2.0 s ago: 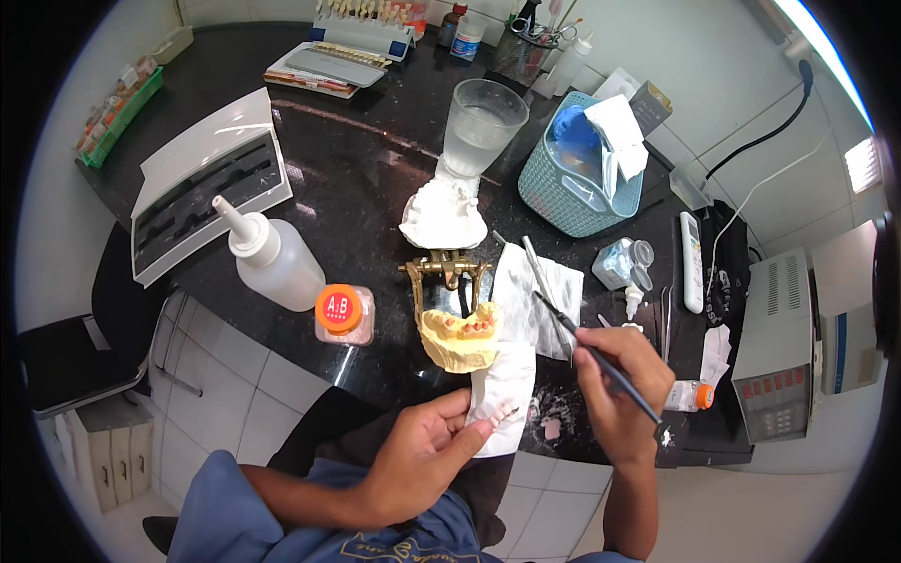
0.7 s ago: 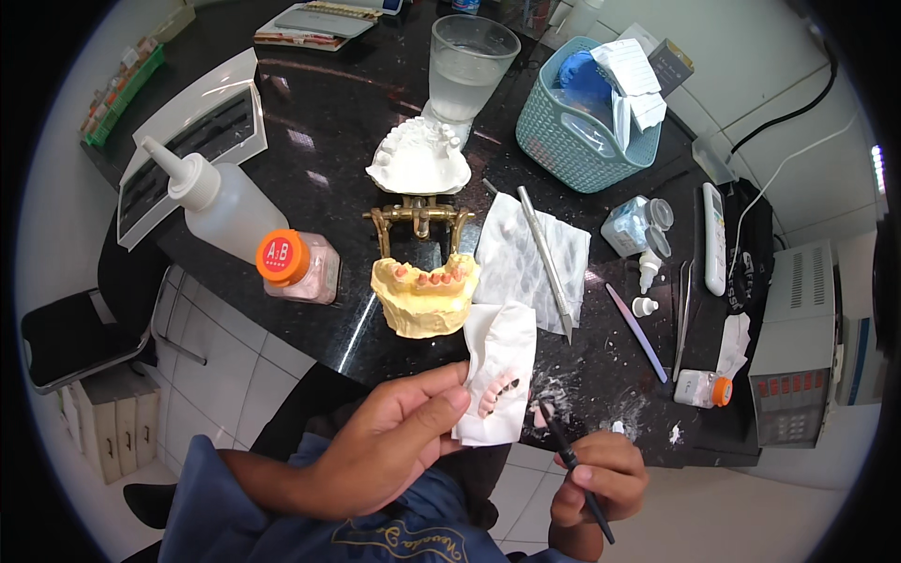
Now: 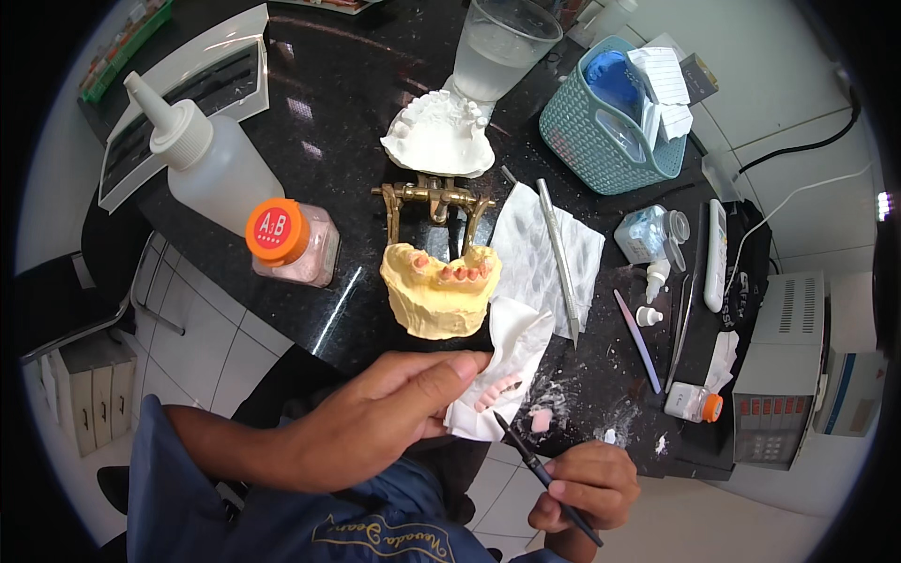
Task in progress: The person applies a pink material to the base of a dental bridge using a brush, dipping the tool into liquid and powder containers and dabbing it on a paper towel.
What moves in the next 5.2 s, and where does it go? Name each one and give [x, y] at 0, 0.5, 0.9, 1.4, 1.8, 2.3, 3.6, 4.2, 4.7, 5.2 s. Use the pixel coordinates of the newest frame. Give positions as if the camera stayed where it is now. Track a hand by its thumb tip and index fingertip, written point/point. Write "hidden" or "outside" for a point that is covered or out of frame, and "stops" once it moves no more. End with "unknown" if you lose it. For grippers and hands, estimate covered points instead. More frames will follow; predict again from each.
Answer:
black thin brush: [548, 479] [550, 476] [546, 478] [549, 476] [543, 479] [545, 478] [555, 475] [549, 477] [550, 479] [645, 483]
folded white paper towel: [501, 369] [503, 376] [504, 376] [504, 374] [503, 374] [505, 375] hidden hidden [505, 373] [511, 387]
left hand: [463, 365]/[492, 370] [462, 364]/[496, 372] [459, 365]/[493, 374] [457, 364]/[490, 372] [462, 366]/[495, 373] [469, 360]/[506, 383] unknown
right hand: [540, 487]/[555, 482] [541, 486]/[558, 478] [537, 484]/[555, 477] [540, 485]/[556, 477] [538, 484]/[553, 479] [539, 480]/[551, 478] [546, 481]/[563, 470] [539, 480]/[553, 475] [537, 485]/[555, 480] [601, 520]/[634, 471]

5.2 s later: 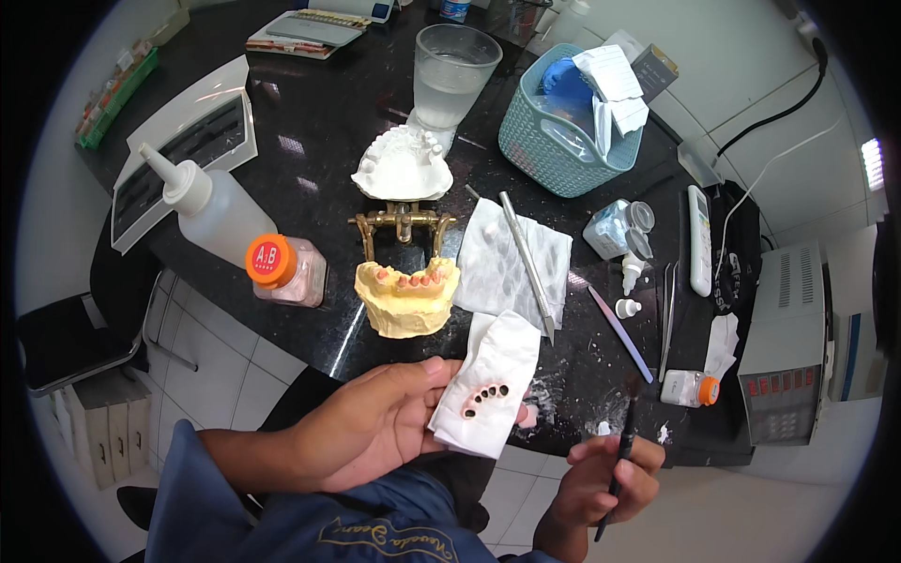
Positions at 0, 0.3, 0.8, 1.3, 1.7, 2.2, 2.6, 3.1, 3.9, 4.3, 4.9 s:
black thin brush: [618, 464] [604, 474] [636, 467] [676, 463] [618, 343] [602, 332] stops
folded white paper towel: [489, 384] [497, 385] [509, 391] [510, 398] [516, 392] [537, 392] [550, 410] [541, 393] [552, 376] stops
pink dental bridge: [483, 396] [491, 396] [504, 407] [504, 417] [513, 412] [535, 410] [543, 428] [541, 414] [572, 393] [569, 382] [574, 393]
left hand: [447, 359]/[500, 375] [448, 353]/[510, 376] [453, 377]/[513, 381] [445, 394]/[511, 388] [464, 396]/[518, 381] [488, 411]/[539, 380] [531, 428]/[554, 405] [523, 409]/[549, 383] [540, 386]/[573, 360] [548, 383]/[570, 356] [548, 399]/[576, 381]
right hand: [592, 509]/[623, 458] [582, 516]/[603, 469] [613, 453]/[632, 441] [656, 450]/[660, 423] [606, 383]/[631, 335] [616, 395]/[637, 366] [601, 432]/[591, 409] [557, 460]/[597, 424] [605, 392]/[637, 340] [574, 411]/[626, 377] [565, 405]/[617, 372]

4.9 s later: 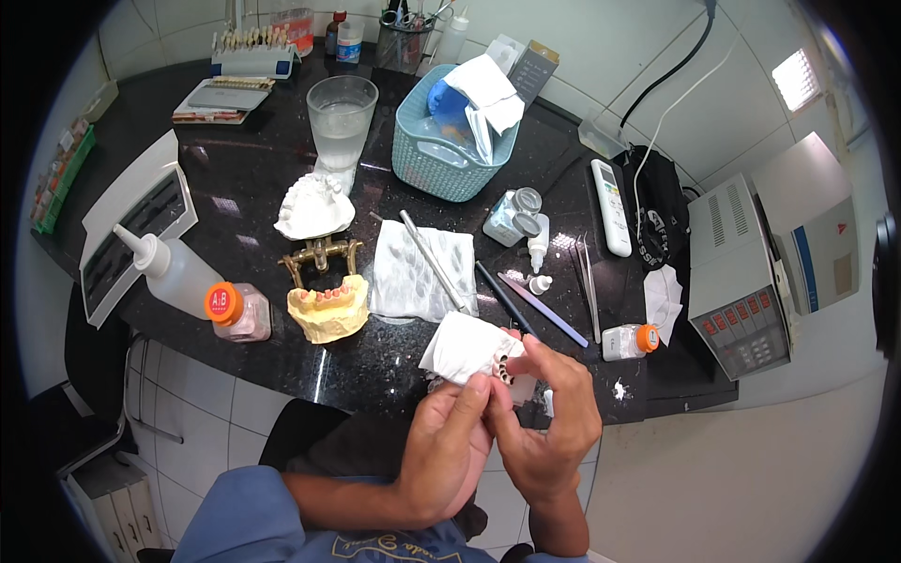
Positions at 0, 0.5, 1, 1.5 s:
left hand: [478, 377]/[504, 357] [472, 377]/[503, 364] [452, 392]/[491, 362] [438, 357]/[484, 341]

